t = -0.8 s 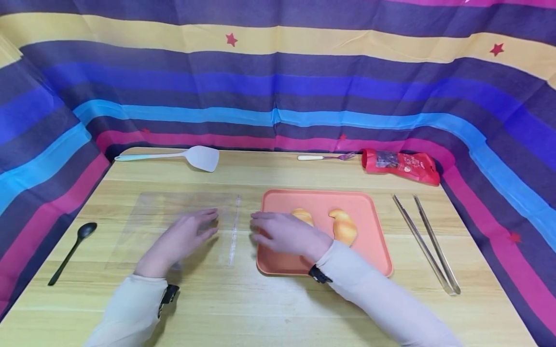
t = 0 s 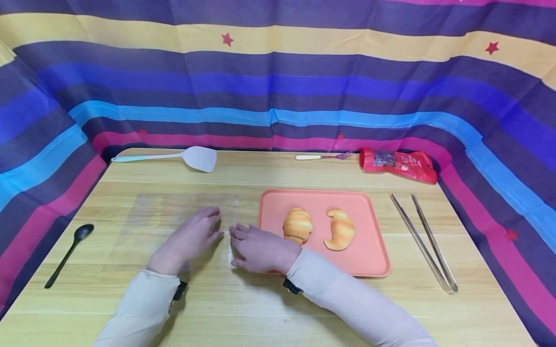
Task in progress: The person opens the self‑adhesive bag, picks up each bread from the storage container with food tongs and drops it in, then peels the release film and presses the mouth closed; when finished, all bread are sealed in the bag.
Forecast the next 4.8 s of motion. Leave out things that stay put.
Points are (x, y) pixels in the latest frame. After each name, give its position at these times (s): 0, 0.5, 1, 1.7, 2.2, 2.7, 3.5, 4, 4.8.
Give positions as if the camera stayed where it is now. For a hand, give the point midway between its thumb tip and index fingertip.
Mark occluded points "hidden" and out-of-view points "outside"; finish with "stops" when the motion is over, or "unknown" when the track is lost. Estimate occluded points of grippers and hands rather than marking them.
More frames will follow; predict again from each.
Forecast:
left hand: (217, 228) (216, 235) (211, 230) (209, 218) (209, 216) (210, 211) (201, 204) (202, 206) (207, 206)
right hand: (228, 252) (226, 258) (226, 260) (229, 252) (226, 247) (230, 250) (233, 246) (234, 246) (263, 223)

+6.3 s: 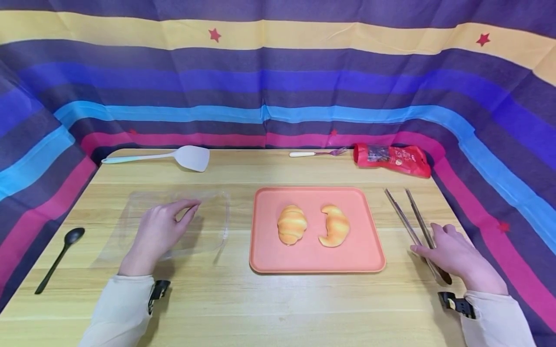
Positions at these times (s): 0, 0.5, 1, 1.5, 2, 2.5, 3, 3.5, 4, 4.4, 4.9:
metal food tongs: (421, 238) (420, 238) (418, 229) (411, 213) (399, 222) (393, 233) (392, 237) (390, 229) (368, 216) (336, 207) (307, 208)
crescent-shaped croissant: (337, 226) (337, 226) (337, 226) (337, 226) (337, 226) (337, 226) (337, 226) (336, 222) (316, 214) (287, 215) (262, 221)
right hand: (426, 238) (425, 246) (433, 245) (423, 225) (410, 233) (405, 243) (402, 248) (405, 239) (386, 224) (355, 215) (324, 212)

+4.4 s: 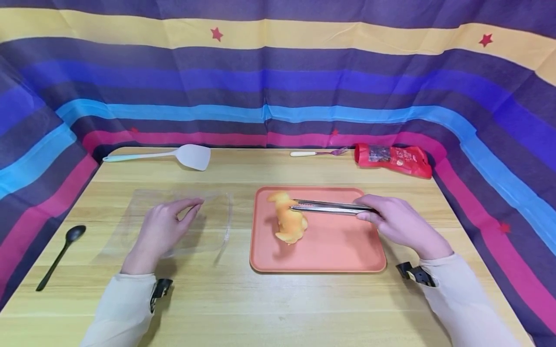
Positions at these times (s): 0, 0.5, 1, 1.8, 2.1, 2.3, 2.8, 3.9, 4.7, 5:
clear plastic bag: (172, 226) (172, 226) (174, 226) (177, 227) (179, 230) (180, 230) (184, 229) (187, 221) (188, 231) (187, 231)
metal food tongs: (337, 207) (308, 208) (294, 209) (272, 208) (268, 209) (265, 209) (255, 210) (244, 211) (245, 214) (254, 210)
crescent-shaped croissant: (288, 215) (263, 221) (250, 222) (230, 224) (226, 225) (223, 225) (215, 230) (205, 219) (197, 242) (197, 242)
left hand: (195, 205) (197, 207) (198, 206) (201, 208) (202, 209) (204, 208) (210, 207) (218, 203) (213, 200) (212, 202)
right hand: (356, 215) (325, 212) (311, 211) (287, 208) (283, 211) (280, 214) (269, 215) (244, 216) (239, 219) (258, 214)

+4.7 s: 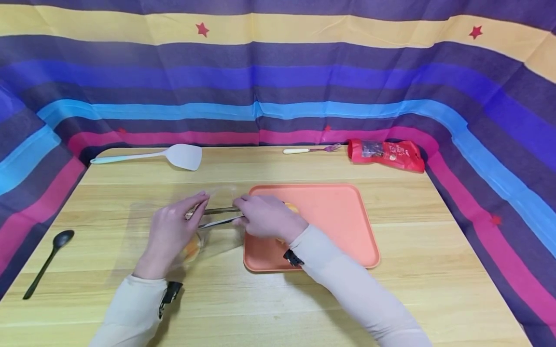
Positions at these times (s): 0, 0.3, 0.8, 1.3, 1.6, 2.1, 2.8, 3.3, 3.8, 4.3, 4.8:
metal food tongs: (236, 214) (245, 210) (266, 205) (295, 204) (314, 206) (335, 219) (341, 230) (338, 224) (328, 217) (304, 216) (289, 219)
oval ridged bread roll: (287, 224) (287, 224) (287, 224) (287, 224) (287, 224) (287, 224) (282, 222) (280, 220) (271, 211) (247, 213) (233, 220)
right hand: (231, 219) (250, 214) (279, 209) (312, 209) (333, 214) (352, 227) (356, 238) (353, 232) (344, 226) (321, 224) (306, 224)

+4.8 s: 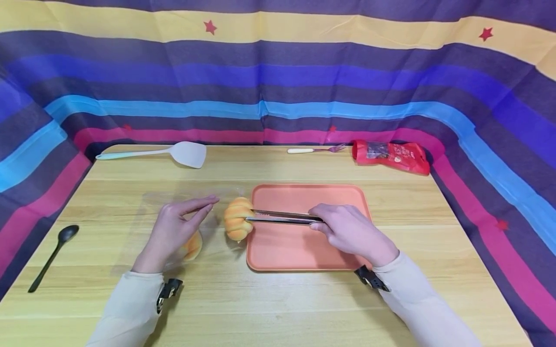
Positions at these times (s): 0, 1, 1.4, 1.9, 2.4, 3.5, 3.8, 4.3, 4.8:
metal food tongs: (294, 219) (274, 216) (264, 214) (258, 212) (255, 212) (271, 211) (278, 211) (305, 204) (342, 201)
oval ridged bread roll: (239, 219) (220, 223) (212, 224) (208, 224) (205, 222) (221, 211) stops
right hand: (310, 224) (287, 221) (276, 219) (271, 218) (266, 218) (278, 216) (285, 217) (316, 210) (355, 210)

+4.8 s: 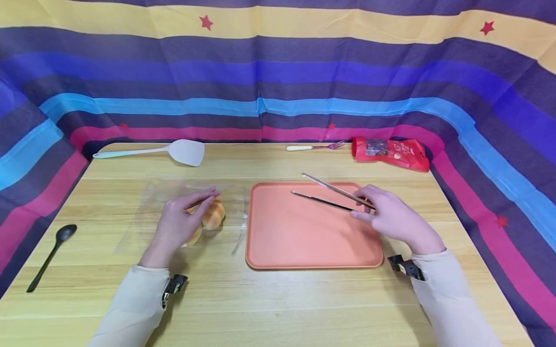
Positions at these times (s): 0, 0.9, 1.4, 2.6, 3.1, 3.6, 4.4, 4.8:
metal food tongs: (341, 200) (402, 202) (417, 216) (421, 233) stops
right hand: (354, 208) (409, 214) (425, 222) (424, 236) (421, 212) (317, 225) (207, 265) (200, 251)

